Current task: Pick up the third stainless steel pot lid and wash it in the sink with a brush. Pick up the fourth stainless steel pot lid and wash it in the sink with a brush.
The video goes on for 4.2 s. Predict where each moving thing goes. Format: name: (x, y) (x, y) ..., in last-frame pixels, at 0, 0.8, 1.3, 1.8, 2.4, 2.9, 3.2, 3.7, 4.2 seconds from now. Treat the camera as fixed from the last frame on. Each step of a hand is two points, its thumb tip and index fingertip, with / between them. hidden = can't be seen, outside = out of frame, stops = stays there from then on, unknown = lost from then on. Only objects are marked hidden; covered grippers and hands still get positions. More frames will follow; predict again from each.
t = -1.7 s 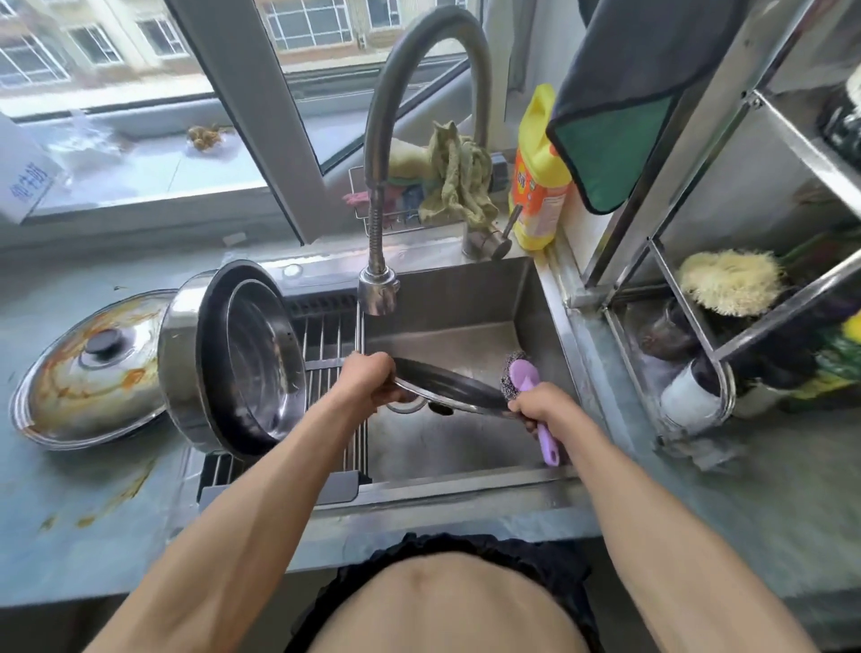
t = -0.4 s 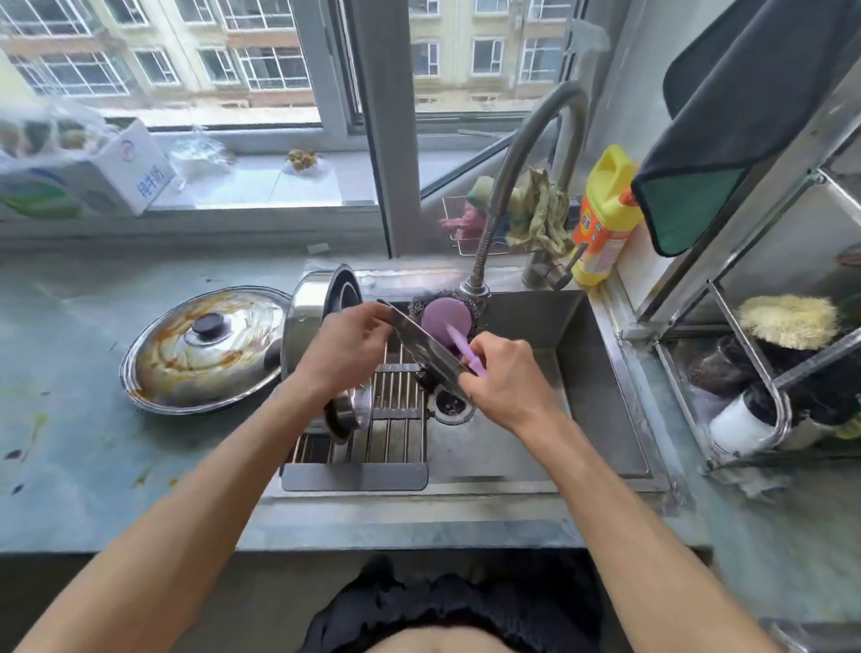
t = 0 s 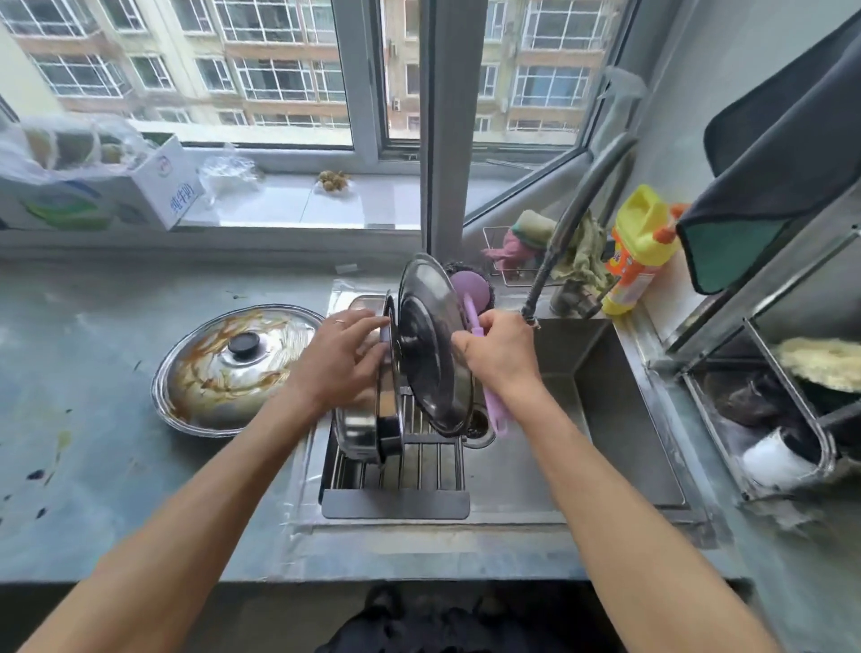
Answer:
shallow embossed steel lid: (435, 345) (420, 377) (415, 378) (396, 378) stops
purple-handled steel wool brush: (478, 330) (450, 361) (443, 367) (424, 319) (306, 293) (383, 277) (458, 351) (544, 431) (639, 463)
large domed steel lid with black knob: (245, 369) (245, 369) (245, 369) (245, 369) (243, 366) (208, 281) (286, 289) (428, 362) (518, 418)
deep straight-sided steel lid: (366, 384) (369, 379) (371, 379) (365, 379) (354, 365) stops
left hand: (386, 348)/(388, 324) (378, 350)/(382, 322) (378, 347)/(382, 322) (355, 328)/(357, 310) (251, 343)/(244, 339) (219, 235)/(215, 239) (330, 249)/(322, 250) (474, 342)/(460, 343) (544, 390)/(541, 384)
right hand: (461, 337)/(471, 350) (436, 362)/(444, 367) (408, 351)/(425, 368) (408, 306)/(421, 331) (295, 294)/(317, 305) (362, 255)/(377, 284) (435, 321)/(443, 356) (528, 409)/(531, 439) (611, 438)/(621, 445)

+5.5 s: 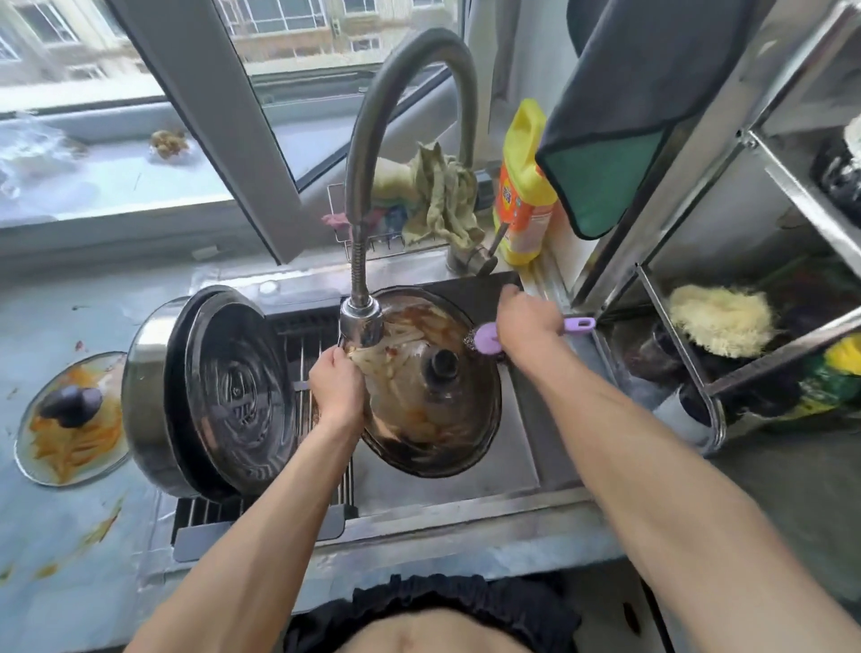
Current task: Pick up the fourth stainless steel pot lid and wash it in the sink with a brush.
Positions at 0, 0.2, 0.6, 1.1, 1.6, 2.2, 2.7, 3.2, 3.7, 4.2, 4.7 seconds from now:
purple-handled steel wool brush: (518, 334) (504, 300) (495, 290) (493, 292) (493, 292) (486, 301) (421, 355) (401, 362) (399, 368) (436, 390) (459, 388)
large domed steel lid with black knob: (422, 381) (434, 389) (455, 393) (453, 393) (457, 395) (459, 402) (454, 420) (439, 424) (432, 427) (437, 400) (443, 372)
left hand: (340, 359)/(351, 369) (345, 371)/(362, 378) (357, 369)/(379, 387) (355, 367)/(375, 388) (356, 371)/(375, 391) (361, 376)/(381, 394) (362, 387)/(369, 409) (350, 389)/(354, 414) (342, 397)/(345, 418) (369, 400)/(379, 410) (378, 397)/(399, 394)
right hand: (516, 324)/(521, 291) (503, 280)/(493, 229) (495, 269)/(494, 236) (493, 271)/(498, 240) (494, 270)/(500, 240) (475, 286)/(494, 242) (426, 347)/(417, 355) (407, 360)/(402, 364) (401, 360)/(394, 362) (438, 381)/(431, 379) (455, 375)/(450, 368)

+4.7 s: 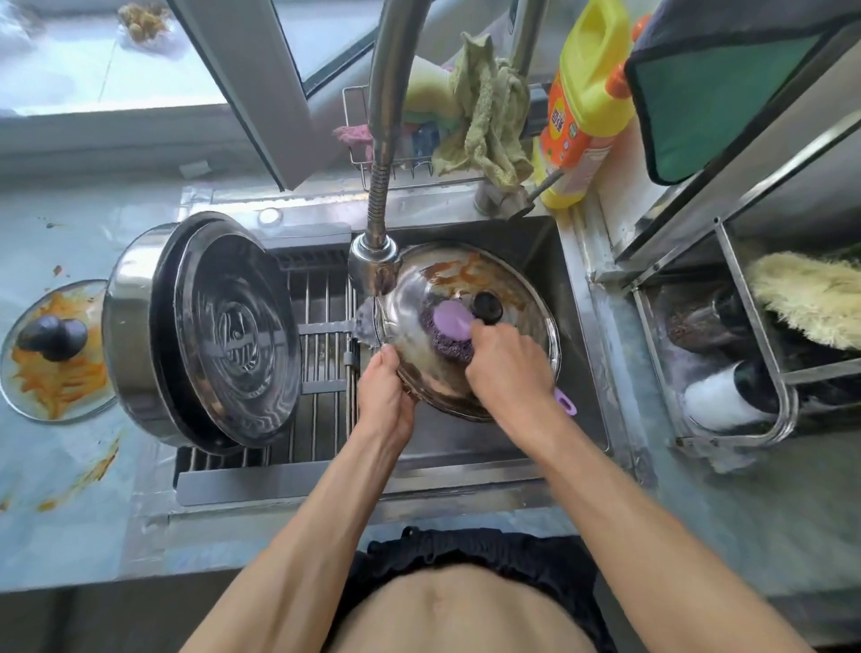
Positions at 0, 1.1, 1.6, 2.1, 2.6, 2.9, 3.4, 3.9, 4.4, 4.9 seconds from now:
purple-handled steel wool brush: (484, 350) (459, 375) (484, 382) (481, 387) (478, 307) (471, 297) (477, 333) (457, 305) (433, 318) (436, 316)
large domed steel lid with black knob: (467, 331) (438, 328) (422, 321) (422, 334) (450, 360) (460, 359) (458, 363) (444, 362) (443, 359) (434, 361)
left hand: (391, 351)/(415, 350) (347, 354)/(368, 357) (329, 346)/(348, 347) (324, 344)/(349, 346) (362, 371)/(386, 372) (379, 370)/(390, 369) (382, 331)/(388, 337) (357, 304)/(373, 336) (361, 315)/(379, 331) (352, 323)/(364, 345)
right hand: (481, 336)/(475, 326) (460, 368)/(436, 333) (485, 386)/(458, 352) (477, 389)/(453, 366) (444, 327)/(474, 303) (455, 332)/(469, 296) (466, 325)/(457, 304) (459, 303)/(440, 291) (433, 315)/(417, 311) (435, 313)/(412, 304)

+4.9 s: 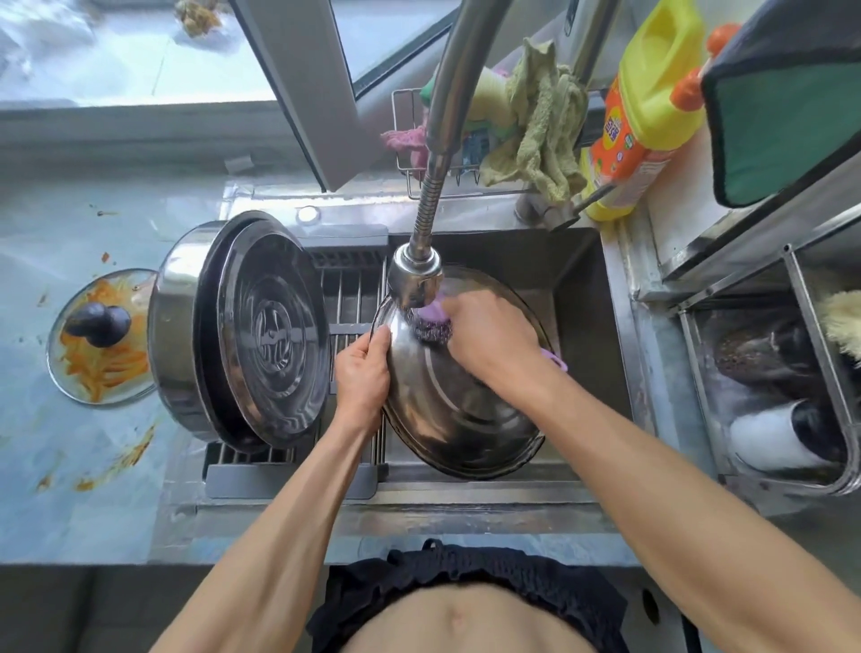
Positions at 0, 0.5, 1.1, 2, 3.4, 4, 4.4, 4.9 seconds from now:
purple-handled steel wool brush: (471, 329) (494, 298) (499, 300) (473, 345) (497, 314) (512, 352) (515, 349) (480, 367)
large domed steel lid with black knob: (465, 373) (464, 377) (491, 372) (460, 372) (448, 375) (444, 373) (459, 375) (454, 379)
left hand: (385, 329)/(396, 352) (372, 337)/(392, 355) (382, 334)/(397, 347) (384, 324)/(386, 360) (395, 319)/(383, 369) (377, 355)/(389, 400) (391, 356)/(399, 382) (391, 301)/(399, 345)
right hand: (470, 325)/(447, 313) (493, 303)/(496, 304) (482, 345)/(490, 312) (474, 332)/(459, 325) (492, 313)/(479, 310) (471, 344)/(496, 352) (475, 352)/(505, 331) (463, 345)/(469, 361)

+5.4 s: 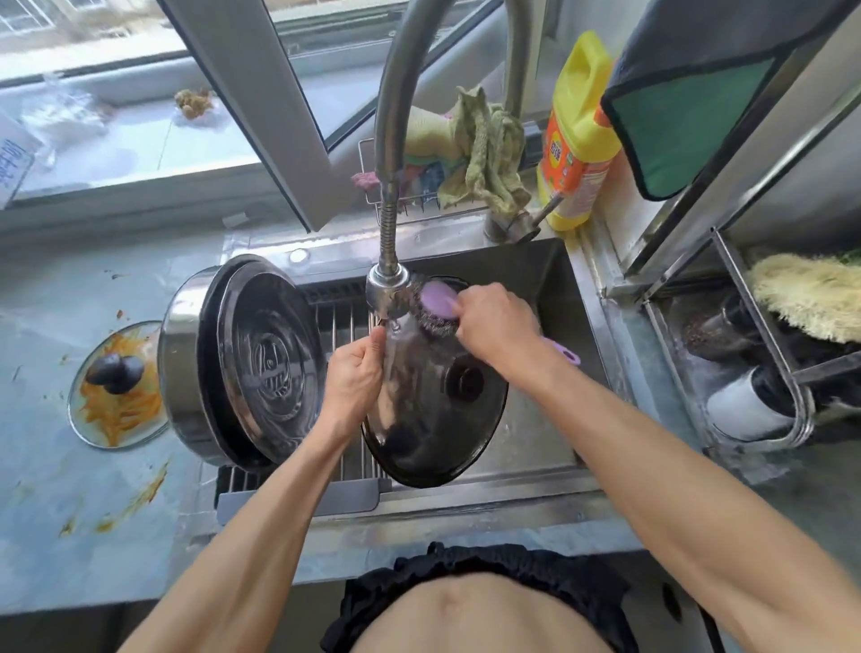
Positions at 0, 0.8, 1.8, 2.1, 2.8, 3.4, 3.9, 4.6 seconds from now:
purple-handled steel wool brush: (479, 319) (485, 298) (460, 393) (465, 313) (525, 426) (480, 412) (425, 352) (502, 424)
large domed steel lid with black knob: (436, 384) (433, 374) (428, 374) (439, 383) (416, 390) stops
left hand: (379, 326)/(372, 377) (358, 314)/(370, 352) (354, 327)/(386, 368) (386, 340)/(390, 383) (351, 354)/(367, 391) (332, 386)/(350, 402) (327, 383)/(355, 415) (330, 382)/(355, 411)
right hand: (468, 313)/(466, 313) (495, 305)/(491, 315) (443, 388)/(448, 392) (450, 310)/(447, 315) (514, 418)/(516, 435) (458, 410)/(460, 408) (419, 353)/(414, 351) (490, 412)/(493, 419)

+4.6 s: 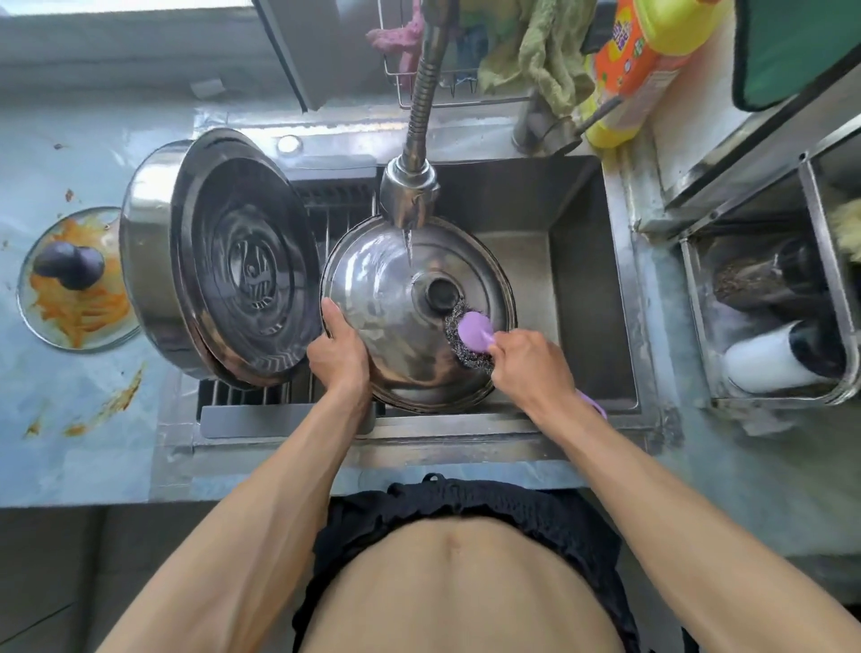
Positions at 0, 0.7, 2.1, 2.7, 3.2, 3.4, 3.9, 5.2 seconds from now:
purple-handled steel wool brush: (509, 358) (460, 325) (480, 286) (472, 269) (509, 224) (525, 264) (539, 344) (502, 254)
large domed steel lid with black knob: (418, 312) (407, 301) (391, 290) (420, 311) (416, 297) (410, 286) (408, 270) (436, 311)
left hand: (325, 298)/(350, 332) (339, 277)/(346, 334) (316, 251)/(334, 315) (374, 247)/(378, 273) (348, 232)/(364, 269) (320, 221)/(340, 266) (307, 228)/(329, 256) (339, 267)/(369, 300)
right hand: (497, 345)/(498, 352) (444, 316)/(450, 322) (464, 265)/(472, 288) (449, 248)/(466, 276) (509, 226)/(510, 247) (514, 252)/(528, 287) (537, 334)/(547, 358) (501, 257)/(502, 280)

